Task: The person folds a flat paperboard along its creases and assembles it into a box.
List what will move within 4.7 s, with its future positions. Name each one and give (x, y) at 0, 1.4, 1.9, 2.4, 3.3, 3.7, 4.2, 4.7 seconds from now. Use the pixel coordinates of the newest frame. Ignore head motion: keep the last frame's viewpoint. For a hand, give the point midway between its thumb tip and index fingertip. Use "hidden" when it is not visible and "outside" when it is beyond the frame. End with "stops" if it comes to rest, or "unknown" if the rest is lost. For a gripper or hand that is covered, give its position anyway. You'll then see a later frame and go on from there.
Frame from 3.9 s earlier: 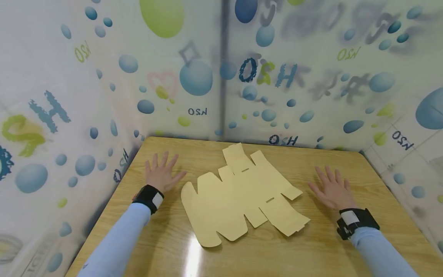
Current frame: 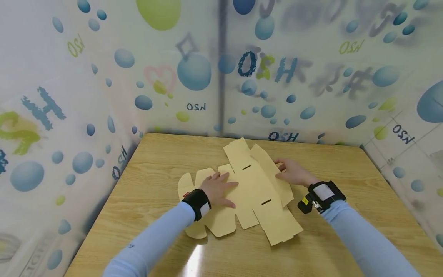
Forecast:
left hand: (241, 194) (250, 155) (257, 156) (259, 159) (261, 159) (263, 160) (256, 156) (229, 161)

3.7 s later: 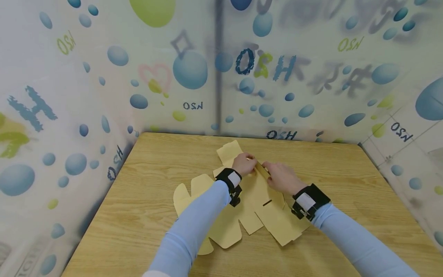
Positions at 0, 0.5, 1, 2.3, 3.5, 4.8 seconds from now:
left hand: (261, 159) (254, 156) (227, 161) (234, 177) stops
right hand: (271, 172) (272, 172) (273, 171) (273, 170) (270, 165) (266, 162)

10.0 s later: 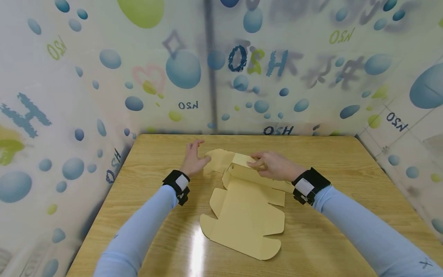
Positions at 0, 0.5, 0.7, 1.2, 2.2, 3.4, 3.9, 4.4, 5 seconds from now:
left hand: (212, 149) (220, 157) (221, 162) (228, 167) (232, 164) (243, 175) (246, 176) (248, 175) (243, 172)

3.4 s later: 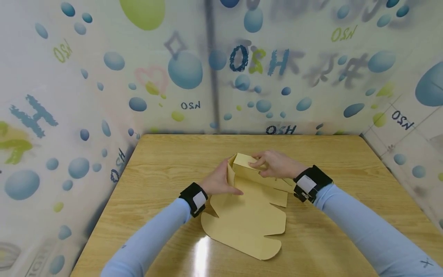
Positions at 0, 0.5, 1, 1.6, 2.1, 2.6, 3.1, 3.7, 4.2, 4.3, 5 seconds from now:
tan foldable paperboard box blank: (249, 201) (250, 203) (250, 203) (251, 202) (251, 201) (251, 201) (251, 201) (250, 201) (246, 198) (245, 197) (242, 192)
left hand: (245, 175) (248, 176) (250, 174) (244, 171) (242, 170) (242, 168) (241, 168) (240, 167) (235, 163) (233, 162) (226, 163)
right hand: (260, 170) (260, 171) (260, 172) (259, 171) (259, 171) (259, 172) (259, 171) (259, 170) (258, 163) (258, 161) (288, 138)

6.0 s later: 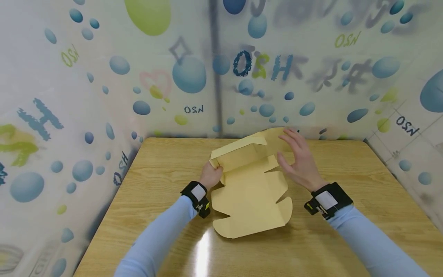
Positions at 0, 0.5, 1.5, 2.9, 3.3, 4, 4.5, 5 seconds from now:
tan foldable paperboard box blank: (251, 184) (255, 183) (261, 184) (254, 183) (255, 181) (260, 183) stops
right hand: (285, 144) (269, 141) (263, 144) (278, 144) (289, 153) (278, 160) (275, 160) (270, 154)

